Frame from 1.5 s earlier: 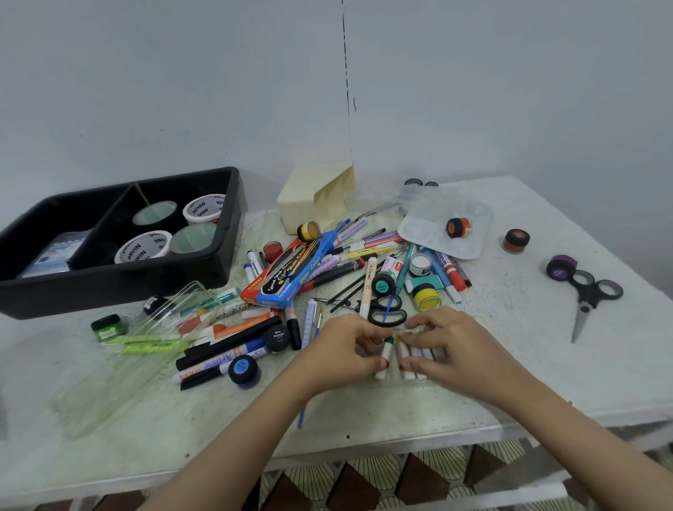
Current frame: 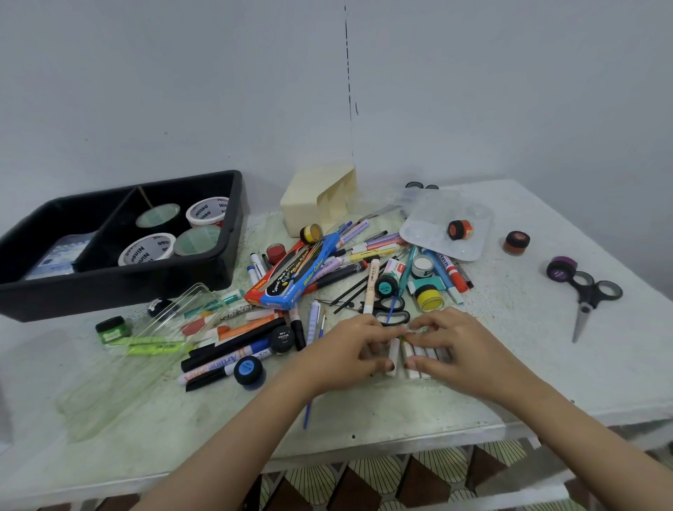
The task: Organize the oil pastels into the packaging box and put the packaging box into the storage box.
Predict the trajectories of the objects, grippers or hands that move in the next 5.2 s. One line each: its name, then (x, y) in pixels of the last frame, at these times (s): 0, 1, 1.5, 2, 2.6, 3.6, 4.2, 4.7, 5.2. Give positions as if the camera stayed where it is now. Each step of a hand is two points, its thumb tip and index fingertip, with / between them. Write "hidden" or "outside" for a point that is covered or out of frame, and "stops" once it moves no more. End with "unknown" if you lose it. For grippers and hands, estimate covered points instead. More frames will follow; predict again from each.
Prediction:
red and blue water colour box: (292, 272) (292, 272) (292, 272) (304, 269) (368, 265) (399, 235) stops
white pastel with ochre tip: hidden hidden hidden hidden hidden (291, 263) (283, 252) (311, 280) (357, 332)
white pastel with black tip: hidden hidden hidden hidden hidden (313, 264) (310, 262) (356, 301) (387, 351)
left hand: (395, 360)/(409, 320) (406, 368)/(398, 341) (338, 299)/(332, 282) (302, 289)/(285, 269) (348, 317)/(331, 259) (293, 264)/(295, 257) (283, 252)/(283, 249) (314, 282)/(313, 256) (363, 338)/(364, 311)
right hand: (406, 359)/(397, 339) (416, 360)/(401, 329) (415, 354)/(402, 329) (408, 321)/(395, 309) (410, 235)/(404, 228) (329, 252)/(317, 265) (310, 257)/(309, 258) (348, 295)/(344, 283) (372, 342)/(379, 325)

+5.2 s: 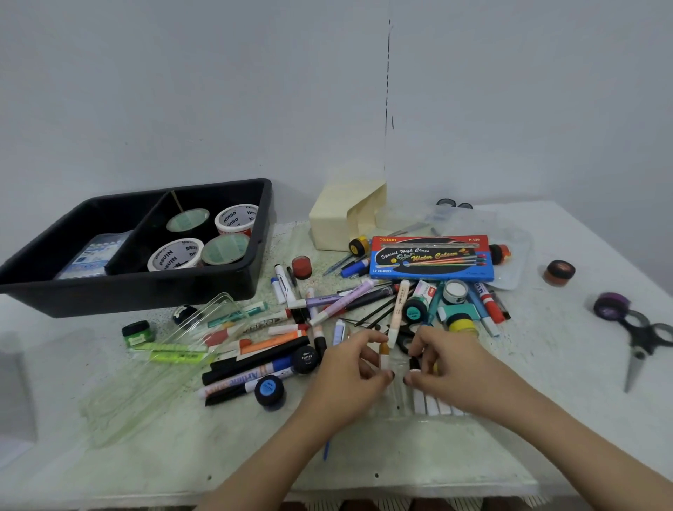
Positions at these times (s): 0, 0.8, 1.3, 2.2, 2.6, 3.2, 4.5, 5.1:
white pastel with ochre tip: (385, 360) (384, 365) (399, 389) stops
white pastel with orange tip: hidden hidden hidden hidden hidden hidden (237, 344) (299, 316)
white pastel with red tip: hidden hidden hidden hidden hidden (283, 331) (279, 327) (362, 356)
left hand: (391, 367)/(393, 338) (392, 368)/(394, 340) (410, 374)/(401, 353) (411, 389)/(407, 359) (415, 399)/(407, 358) (394, 382)/(400, 359) (239, 341)/(244, 335) (302, 320)/(306, 306)
right hand: (400, 372)/(409, 355) (408, 385)/(398, 364) (409, 385)/(397, 357) (412, 393)/(401, 362) (412, 394)/(400, 359) (410, 390)/(400, 363) (290, 323)/(290, 320) (360, 341)/(354, 330)

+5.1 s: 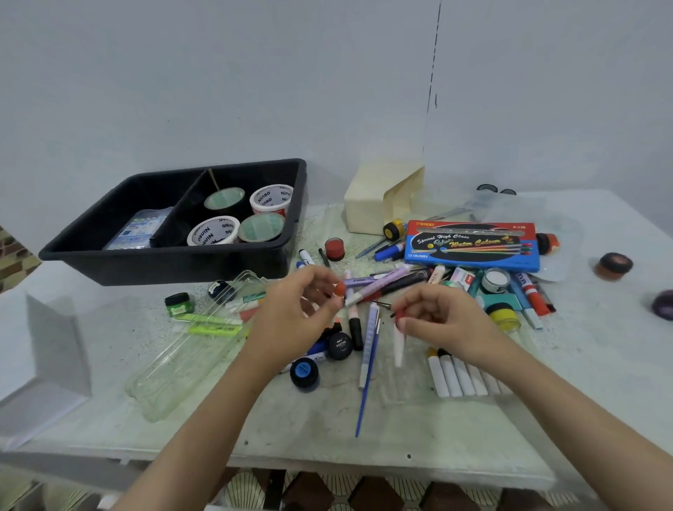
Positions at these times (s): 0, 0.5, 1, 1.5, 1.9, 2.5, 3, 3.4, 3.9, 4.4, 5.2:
white pastel with orange tip: (336, 295) (401, 361) (403, 369) (404, 369) (412, 374) stops
white pastel with red tip: (400, 338) (430, 366) (427, 377) stops
left hand: (339, 299)/(344, 285) (404, 351)/(405, 339) (405, 352)/(401, 341) (405, 351)/(400, 342) (416, 358)/(410, 351) (418, 371)/(420, 350) (423, 377)/(416, 342) (401, 364)/(402, 348) (267, 335)/(271, 318) (235, 329)/(252, 311) (246, 327)/(256, 316)
right hand: (396, 324)/(391, 313) (422, 348)/(422, 336) (417, 363)/(409, 332) (423, 379)/(414, 356) (423, 378)/(414, 354) (423, 377)/(415, 354) (422, 386)/(415, 354) (423, 381)/(406, 351) (342, 284)/(333, 284) (297, 261)/(306, 266) (309, 275)/(299, 260)

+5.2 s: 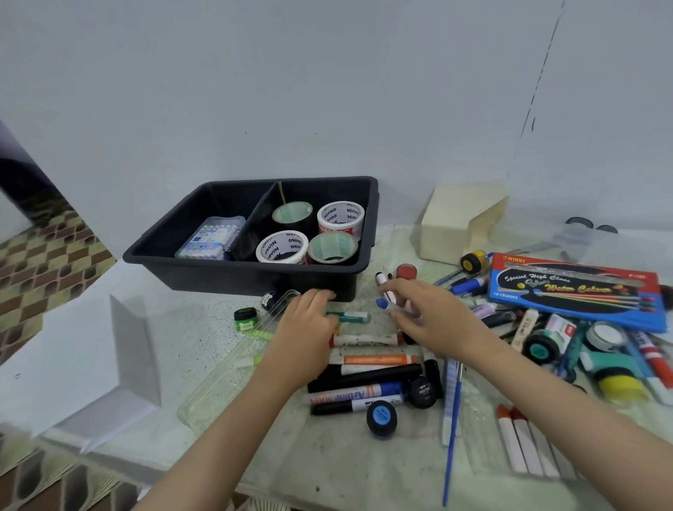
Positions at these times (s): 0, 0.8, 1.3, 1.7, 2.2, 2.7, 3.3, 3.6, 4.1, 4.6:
clear plastic pastel tray: (547, 443) (547, 443) (547, 443) (547, 443) (547, 443) (547, 443) (547, 443) (552, 440) (562, 453) (643, 472)
white pastel with dark green tip: hidden hidden hidden hidden hidden hidden hidden hidden (604, 477) outside
white pastel with ochre tip: (545, 451) (545, 451) hidden hidden hidden hidden hidden hidden (566, 465) (663, 487)
white pastel with black tip: (563, 460) (563, 460) hidden hidden hidden hidden hidden hidden (586, 472) outside
white pastel with orange tip: (511, 439) (511, 439) (511, 439) (511, 439) (511, 439) (511, 439) (511, 439) (511, 439) (527, 448) (615, 462)
white pastel with red tip: (527, 443) (527, 443) (527, 443) (527, 443) (527, 443) (527, 443) (527, 443) (527, 443) (546, 455) (638, 474)
white pastel with blue tip: (394, 308) (481, 352) (502, 423) (498, 436) (502, 443) (502, 444) (501, 443) (500, 442) (517, 446) (603, 456)
white pastel with yellow tip: hidden (354, 319) (445, 346) (485, 410) (490, 436) (484, 437) (487, 440) (486, 439) (504, 442) (588, 449)
left hand: (313, 352)/(325, 342) (357, 325)/(354, 319) (453, 352)/(466, 342) (488, 408)/(492, 399) (496, 406)/(485, 397) (493, 419)/(486, 395) (505, 451)/(479, 423) (504, 450)/(488, 412) (507, 423)/(511, 389) (502, 321)/(524, 292)
right hand: (389, 307)/(377, 289) (477, 358)/(464, 330) (490, 415)/(491, 393) (495, 432)/(484, 397) (500, 437)/(481, 410) (506, 439)/(482, 407) (505, 439)/(483, 406) (511, 448)/(484, 405) (561, 509)/(536, 424) outside/(630, 437)

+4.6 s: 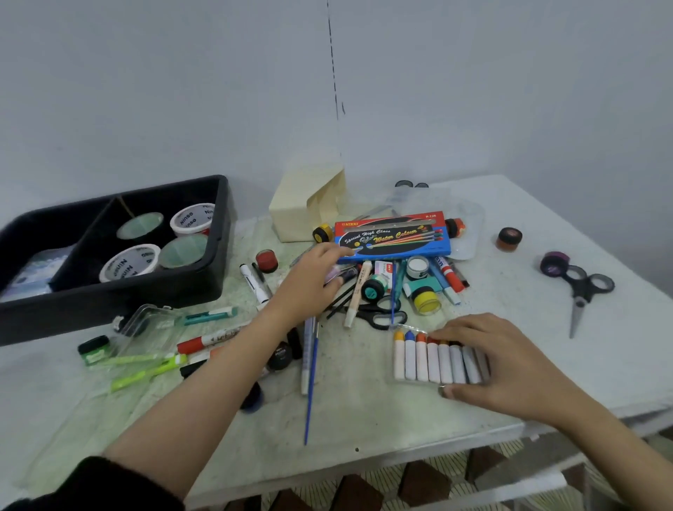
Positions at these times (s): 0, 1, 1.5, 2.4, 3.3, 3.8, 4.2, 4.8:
red and blue water colour box: (391, 236) (387, 240) (341, 316) (301, 337) (360, 384) (360, 378) (375, 367) (375, 372)
clear plastic pastel tray: (454, 358) (456, 348) (445, 351) (436, 324) (459, 369) (478, 367) (479, 361) (478, 366)
white pastel with dark green tip: (470, 362) (473, 351) (463, 353) (459, 333) (456, 372) (471, 370) (456, 364) (453, 369)
white pastel with ochre tip: (445, 361) (451, 347) (440, 352) (435, 331) (438, 379) (448, 375) hidden hidden
white pastel with black tip: (457, 362) (463, 348) (452, 352) (447, 333) (447, 377) (461, 373) (449, 367) hidden
white pastel with orange tip: (422, 357) (426, 342) (416, 349) (409, 322) hidden hidden hidden hidden
white pastel with red tip: (433, 359) (439, 344) (429, 350) (423, 328) (433, 361) (438, 377) hidden hidden
white pastel with blue tip: (410, 355) (414, 340) (404, 350) (397, 318) hidden hidden hidden hidden
white pastel with yellow tip: (400, 354) (404, 338) (393, 352) (384, 315) hidden hidden hidden hidden
left hand: (340, 277)/(352, 249) (373, 275)/(383, 231) (325, 355)/(341, 314) (288, 378)/(304, 322) (354, 418)/(370, 364) (370, 417)/(375, 355) (384, 406)/(387, 343) (385, 411)/(390, 348)
right hand: (440, 390)/(425, 334) (443, 377)/(430, 322) (433, 382)/(416, 325) (431, 363)/(413, 295) (450, 415)/(423, 344) (501, 413)/(468, 327) (480, 404)/(455, 329) (498, 408)/(471, 331)

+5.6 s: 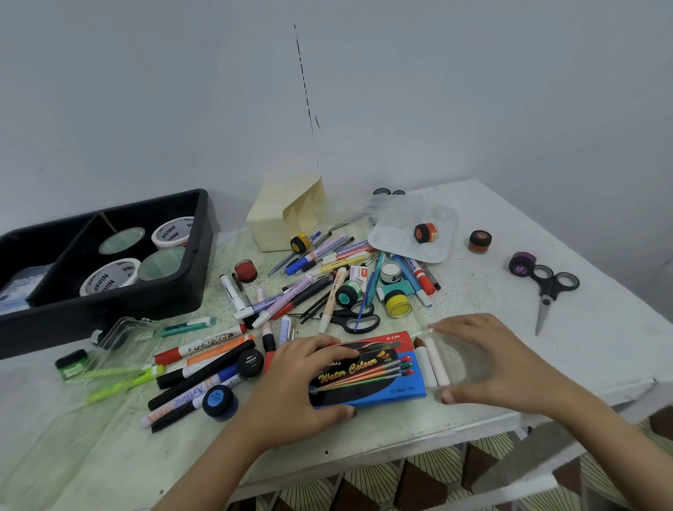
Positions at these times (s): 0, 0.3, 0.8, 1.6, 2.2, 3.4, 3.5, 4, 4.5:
red and blue water colour box: (349, 372) (352, 359) (361, 348) (297, 337) (108, 287) outside outside outside outside
clear plastic pastel tray: (433, 360) (421, 342) hidden hidden hidden hidden hidden hidden hidden
left hand: (360, 411)/(366, 354) (362, 398)/(363, 338) (374, 392)/(371, 327) (267, 340)/(288, 317) (68, 302)/(73, 269) outside outside outside outside
right hand: (440, 403)/(425, 325) (422, 368)/(411, 297) (406, 351)/(408, 289) (351, 295)/(335, 273) (155, 295)/(133, 266) (10, 281)/(20, 266) (12, 282)/(26, 267) outside/(18, 279) outside

